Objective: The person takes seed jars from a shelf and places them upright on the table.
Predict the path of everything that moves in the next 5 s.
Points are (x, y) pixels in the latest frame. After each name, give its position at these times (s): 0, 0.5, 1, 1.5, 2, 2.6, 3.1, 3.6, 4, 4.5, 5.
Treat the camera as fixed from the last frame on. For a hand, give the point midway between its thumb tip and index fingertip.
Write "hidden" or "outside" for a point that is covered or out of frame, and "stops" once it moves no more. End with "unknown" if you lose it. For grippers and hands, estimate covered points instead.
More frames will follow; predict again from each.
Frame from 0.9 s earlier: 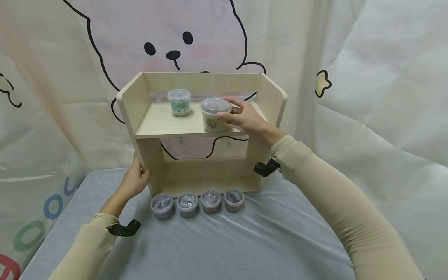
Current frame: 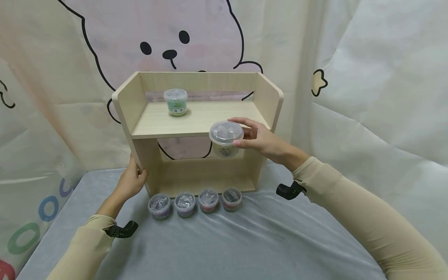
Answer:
wide seed jar with yellow label: (226, 138) (239, 160) (248, 172) (253, 185) (252, 195) stops
right hand: (234, 132) (246, 156) (257, 170) (262, 184) (261, 193) (264, 188) (262, 178) (247, 166) (231, 150) (217, 108) (197, 96)

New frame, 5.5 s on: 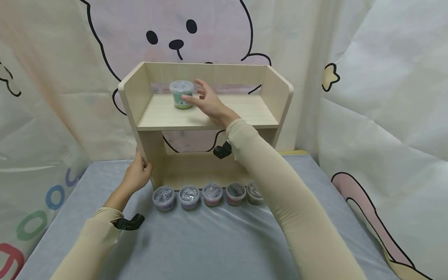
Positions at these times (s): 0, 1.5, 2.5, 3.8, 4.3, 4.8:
seed jar with green label: (182, 94) (190, 104) (214, 116) (250, 157) (263, 168) (272, 174)
right hand: (191, 86) (193, 95) (220, 108) (256, 153) (270, 165) (278, 171)

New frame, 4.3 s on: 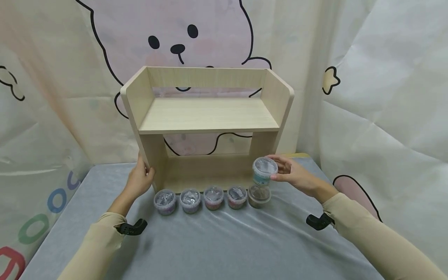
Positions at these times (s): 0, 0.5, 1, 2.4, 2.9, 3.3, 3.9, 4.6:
seed jar with green label: (264, 171) (273, 177) (280, 179) (280, 192) stops
left hand: (150, 157) (150, 158) (150, 158) (151, 158) (152, 160) (154, 162) (151, 164) (146, 170)
right hand: (271, 168) (280, 174) (288, 177) (288, 189) (288, 182) (290, 179) (288, 176) (291, 173)

